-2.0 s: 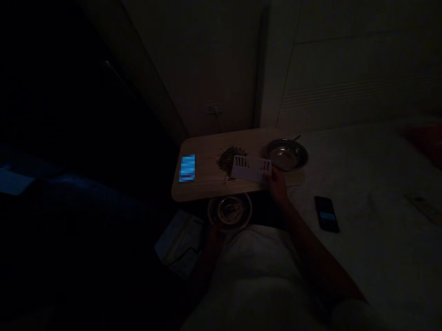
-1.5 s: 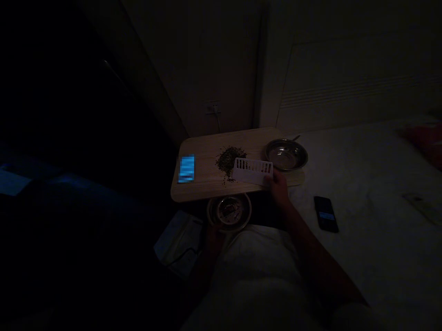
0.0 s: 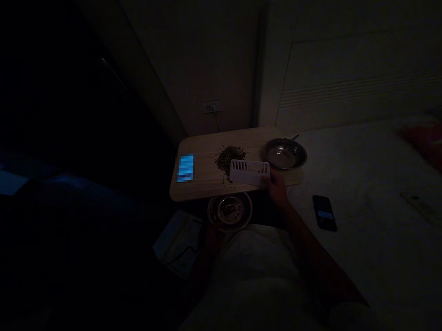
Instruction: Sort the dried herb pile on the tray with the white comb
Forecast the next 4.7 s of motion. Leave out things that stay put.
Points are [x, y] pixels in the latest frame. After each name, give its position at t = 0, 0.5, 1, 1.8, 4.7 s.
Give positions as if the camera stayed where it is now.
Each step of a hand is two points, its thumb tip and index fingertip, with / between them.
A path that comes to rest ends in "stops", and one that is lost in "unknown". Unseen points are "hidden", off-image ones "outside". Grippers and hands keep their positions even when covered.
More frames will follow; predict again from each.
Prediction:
white slotted plastic comb: [249, 173] [248, 174] [247, 176] [254, 176] [238, 179]
right hand: [262, 176]/[261, 170] [261, 176]/[260, 172] [261, 179]/[260, 174] [266, 181]/[265, 176] [250, 183]/[248, 179]

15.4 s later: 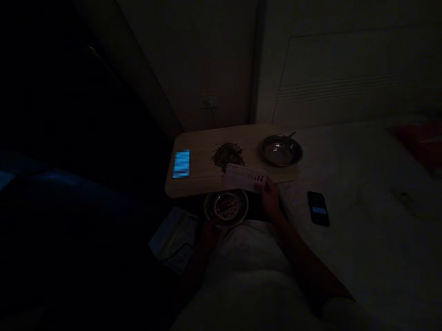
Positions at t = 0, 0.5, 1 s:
white slotted plastic comb: [245, 178] [250, 173] [254, 160]
right hand: [256, 184]/[256, 179] [261, 179]/[261, 175] [264, 165]/[264, 161]

